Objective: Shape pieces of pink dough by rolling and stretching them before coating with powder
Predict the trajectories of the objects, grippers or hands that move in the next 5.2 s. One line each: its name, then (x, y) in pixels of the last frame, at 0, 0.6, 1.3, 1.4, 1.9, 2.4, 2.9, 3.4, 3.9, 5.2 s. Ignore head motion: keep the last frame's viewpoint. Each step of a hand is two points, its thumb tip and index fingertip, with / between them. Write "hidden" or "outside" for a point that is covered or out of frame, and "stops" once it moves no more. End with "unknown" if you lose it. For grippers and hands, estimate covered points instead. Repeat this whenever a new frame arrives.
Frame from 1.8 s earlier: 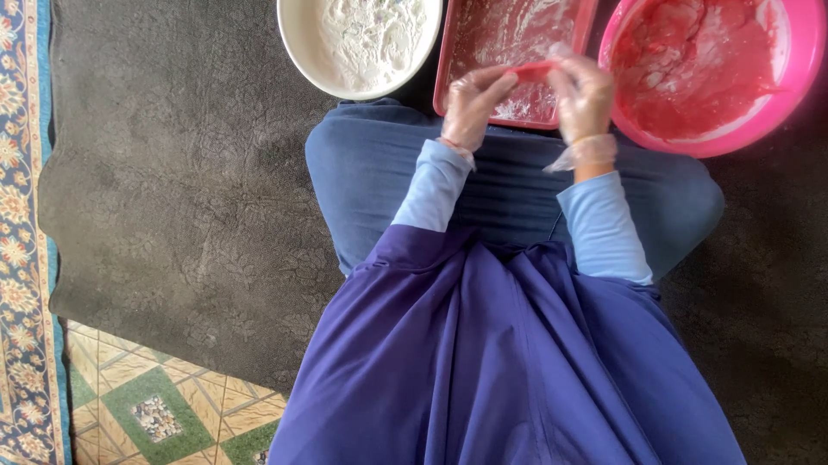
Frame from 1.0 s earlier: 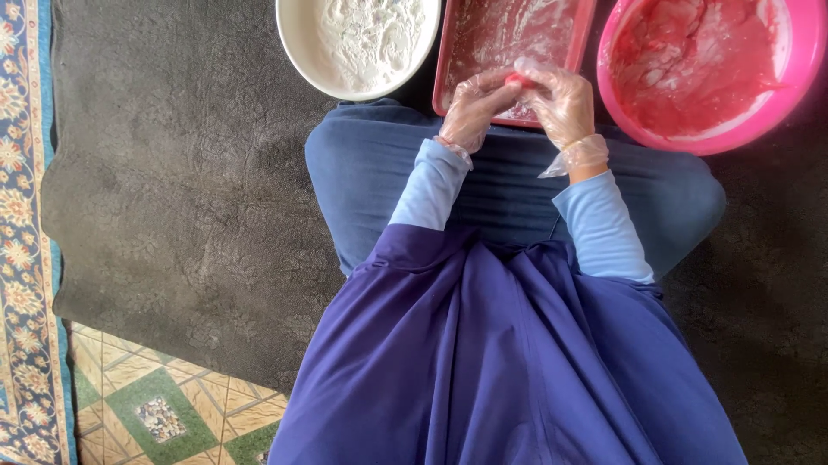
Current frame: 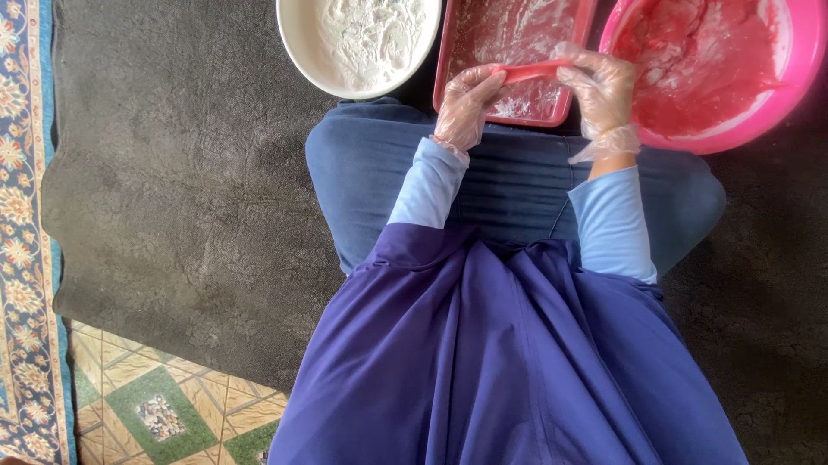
small piece of pink dough: (532, 71) (500, 64) (515, 78) (516, 83) (531, 75) (526, 71) (511, 69) (511, 83) (530, 79) (505, 85)
left hand: (501, 75)/(502, 70) (504, 71)/(505, 60) (509, 80)/(513, 77) (508, 79)/(510, 77) (504, 75)/(501, 74) (513, 77)/(515, 68) (510, 77)/(514, 65) (516, 88)/(520, 77) (510, 80)/(509, 79) (501, 81)/(509, 84)
right hand: (556, 71)/(563, 52) (516, 85)/(517, 47) (515, 88)/(522, 68) (521, 85)/(530, 68) (551, 75)/(560, 59) (542, 75)/(545, 53) (520, 89)/(527, 54) (515, 94)/(516, 72) (547, 78)/(555, 58) (505, 95)/(503, 56)

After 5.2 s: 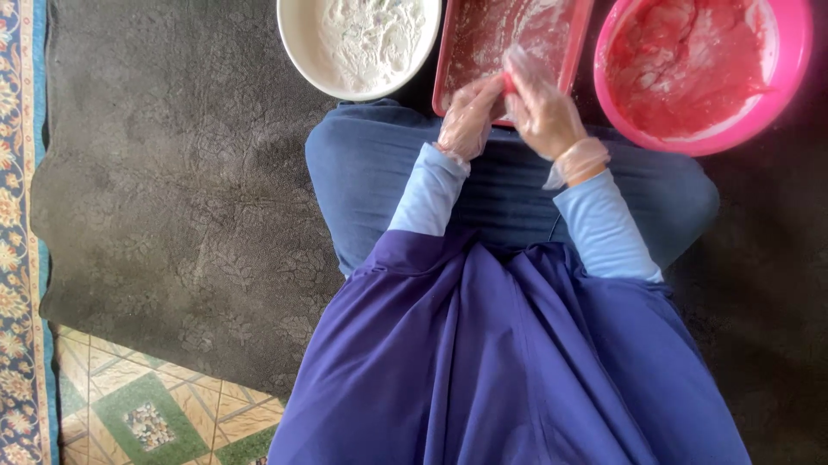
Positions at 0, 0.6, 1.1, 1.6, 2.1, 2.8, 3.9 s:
small piece of pink dough: (508, 84) hidden hidden hidden hidden (500, 118) (493, 130)
left hand: (505, 80)/(513, 83) (461, 80)/(519, 63) (441, 84)/(523, 65) (463, 97)/(522, 66) (442, 92)/(526, 67) (421, 93)/(509, 60) (439, 93)/(524, 70)
right hand: (508, 94)/(508, 55) (487, 110)/(496, 62) (492, 158)/(511, 100) (491, 119)/(519, 51) (480, 199)/(495, 132) (486, 188)/(510, 112) (495, 197)/(507, 126)

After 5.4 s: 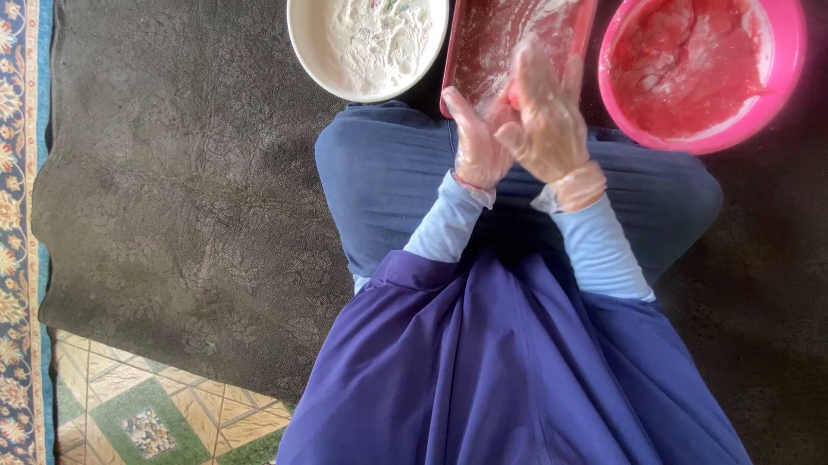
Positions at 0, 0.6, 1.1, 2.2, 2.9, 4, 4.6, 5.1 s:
small piece of pink dough: (514, 96) (514, 109) (515, 121) (503, 125) (513, 91) (503, 94) (497, 103) (492, 110)
left hand: (444, 90)/(526, 52) (448, 87)/(532, 63) (451, 87)/(539, 65) (451, 91)/(539, 67) (444, 91)/(508, 65) (430, 89)/(518, 58) (441, 112)/(485, 64) (414, 94)/(498, 60)
right hand: (501, 143)/(523, 62) (485, 204)/(503, 126) (493, 201)/(495, 131) (535, 160)/(537, 124) (508, 98)/(520, 69) (489, 142)/(514, 58) (464, 201)/(469, 121) (483, 191)/(501, 110)

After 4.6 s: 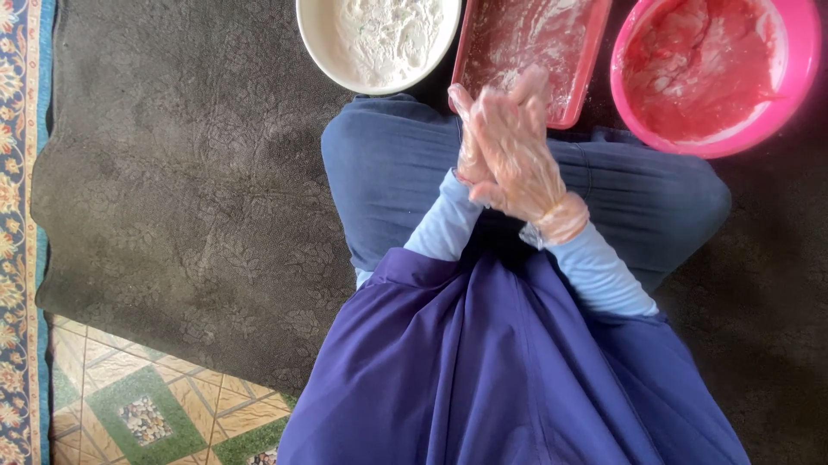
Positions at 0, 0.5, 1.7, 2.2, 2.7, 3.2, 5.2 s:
small piece of pink dough: (511, 99) (505, 106) (504, 112) (495, 80) (445, 30) (410, 38) hidden
left hand: (453, 107)/(500, 59) (427, 88)/(512, 56) (426, 89)/(507, 54) (415, 57)/(467, 35) (275, 45)/(319, 15) (280, 40)/(325, 14) (398, 41)/(406, 52)
right hand: (474, 198)/(482, 117) (494, 188)/(515, 106) (511, 135)/(527, 104) (508, 75)/(493, 70) (450, 21)/(445, 20) (410, 43)/(408, 43) (442, 8)/outside

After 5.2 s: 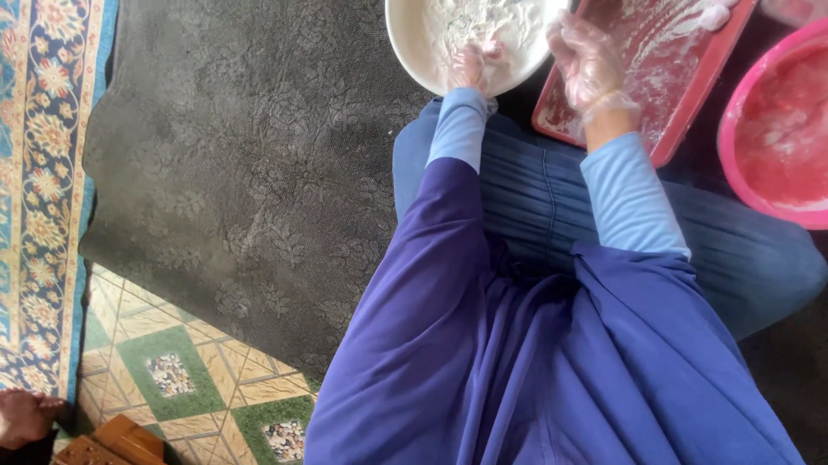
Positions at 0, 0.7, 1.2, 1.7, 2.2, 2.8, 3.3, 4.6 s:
left hand: (492, 50)/(496, 61) (479, 23)/(480, 47) (493, 64)/(496, 31) (474, 30)/(478, 26) (470, 22)/(470, 35) (465, 24)/(469, 23) (472, 29)/(474, 29) (467, 16)/(468, 17)
right hand: (561, 29)/(566, 16) (590, 62)/(589, 45) (579, 63)/(578, 50) (581, 63)/(579, 51) (515, 60)/(519, 59) (503, 28)/(506, 32) (521, 55)/(502, 58) (498, 37)/(501, 47)

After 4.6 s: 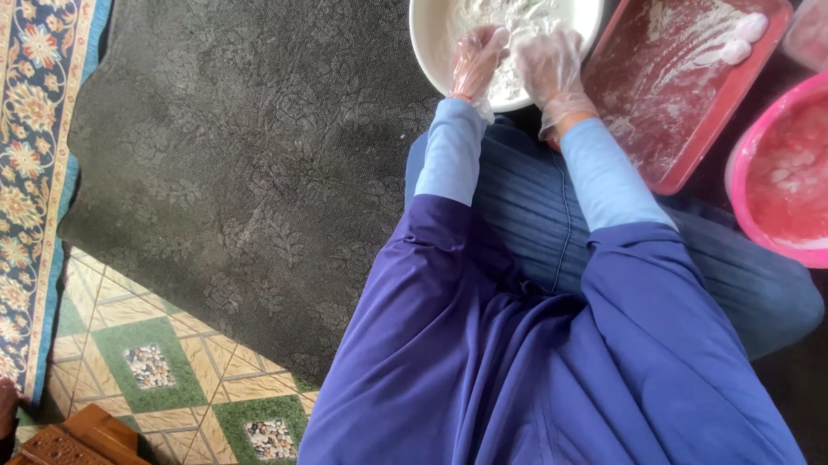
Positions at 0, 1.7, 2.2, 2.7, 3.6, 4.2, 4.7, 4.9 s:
small piece of pink dough: hidden hidden hidden hidden hidden (804, 140) (784, 142) (789, 150)
left hand: (506, 29)/(504, 29) (524, 31)/(518, 29) (530, 26)/(524, 27) (538, 32)/(535, 33) (649, 95)/(641, 85) (640, 90)/(632, 79) (713, 125)/(709, 104) (780, 164)/(803, 136)

